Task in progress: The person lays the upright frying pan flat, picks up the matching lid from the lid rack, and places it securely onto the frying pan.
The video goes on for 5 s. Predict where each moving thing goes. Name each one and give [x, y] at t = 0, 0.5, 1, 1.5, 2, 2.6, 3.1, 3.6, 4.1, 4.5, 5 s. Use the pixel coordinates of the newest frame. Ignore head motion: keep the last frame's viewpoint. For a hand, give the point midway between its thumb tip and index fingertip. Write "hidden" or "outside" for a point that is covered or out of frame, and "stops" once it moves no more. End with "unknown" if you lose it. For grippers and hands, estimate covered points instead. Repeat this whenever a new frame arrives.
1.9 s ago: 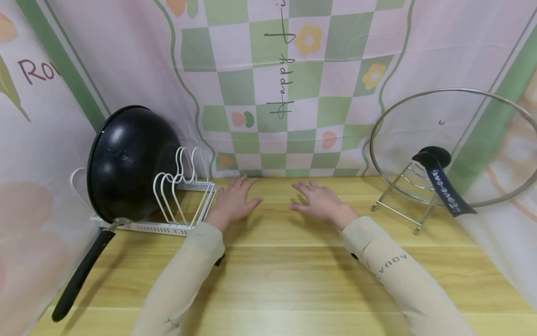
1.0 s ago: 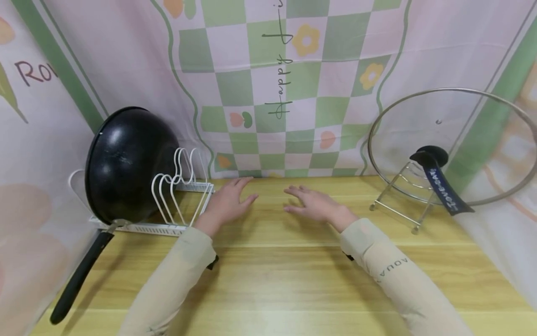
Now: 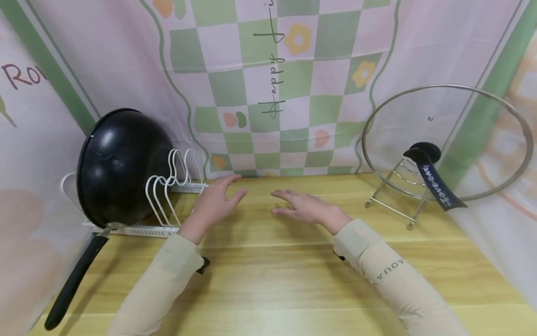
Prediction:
left hand: [254, 183] [249, 182] [240, 178] [225, 172] [208, 169] [186, 166] [178, 170] [177, 175] [180, 180] stops
right hand: [283, 202] [283, 201] [282, 203] [278, 201] [272, 202] [261, 208] [253, 210] [240, 213] [226, 216] [218, 223] [208, 220]

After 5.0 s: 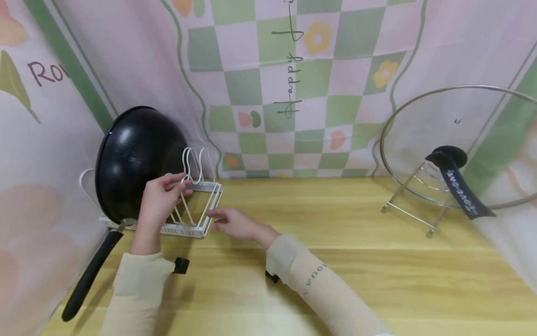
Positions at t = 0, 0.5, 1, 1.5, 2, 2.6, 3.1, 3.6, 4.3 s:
right hand: [220, 220] [211, 222] [206, 224] stops

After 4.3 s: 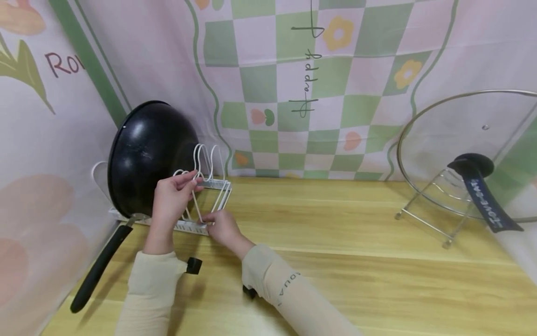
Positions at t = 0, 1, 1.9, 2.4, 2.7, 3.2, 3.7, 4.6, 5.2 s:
white wire pan rack: [174, 198] [179, 199] [181, 199] [183, 199] [184, 198] [185, 199] [187, 199] [190, 199] [192, 199]
black frying pan: [150, 164] [159, 165] [165, 166] [168, 165] [170, 165] [173, 165] [176, 165] [181, 166] [184, 167]
left hand: [208, 176] [218, 175] [225, 175] [227, 175] [229, 174] [232, 173] [235, 172] [241, 171] [244, 171]
right hand: [214, 226] [223, 226] [229, 226] [232, 225] [233, 225] [237, 224] [240, 223] [245, 223] [248, 223]

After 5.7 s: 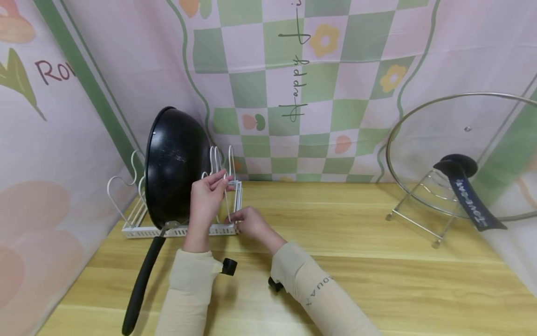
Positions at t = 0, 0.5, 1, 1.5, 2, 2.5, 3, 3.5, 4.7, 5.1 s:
white wire pan rack: [185, 203] [186, 202] [187, 202] [189, 201] [190, 201] [192, 201] [193, 202] [194, 201] [199, 200] [201, 200]
black frying pan: [177, 171] [179, 171] [181, 170] [183, 170] [184, 170] [187, 169] [189, 169] [191, 169] [197, 168] [199, 168]
left hand: [238, 175] [240, 174] [242, 173] [245, 173] [246, 172] [248, 171] [250, 171] [252, 170] [258, 168] [261, 167]
right hand: [243, 226] [245, 225] [246, 225] [248, 224] [250, 224] [252, 223] [254, 223] [256, 222] [263, 218] [264, 218]

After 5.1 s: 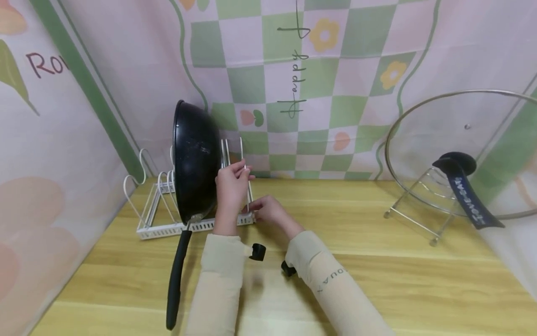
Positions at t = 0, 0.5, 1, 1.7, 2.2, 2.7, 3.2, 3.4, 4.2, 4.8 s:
white wire pan rack: [198, 197] [199, 197] [201, 196] [203, 196] [206, 197] [207, 197] [209, 196] [210, 196] stops
black frying pan: [196, 164] [198, 164] [202, 164] [204, 165] [206, 165] [209, 165] [212, 165] [213, 165] [218, 164] [219, 164]
left hand: [259, 164] [260, 164] [262, 165] [264, 167] [266, 168] [269, 167] [272, 165] [272, 165] [276, 164] [278, 162]
right hand: [262, 215] [263, 214] [266, 212] [267, 213] [270, 213] [271, 212] [274, 212] [275, 210] [280, 208] [281, 206]

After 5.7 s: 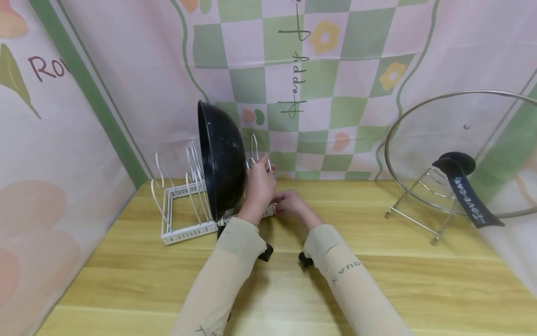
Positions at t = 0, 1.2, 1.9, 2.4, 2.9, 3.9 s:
left hand: [280, 160] [282, 160] [287, 164] [290, 170] [297, 178] [292, 216]
right hand: [284, 205] [284, 204] [284, 204] [291, 198] [296, 200] [297, 218]

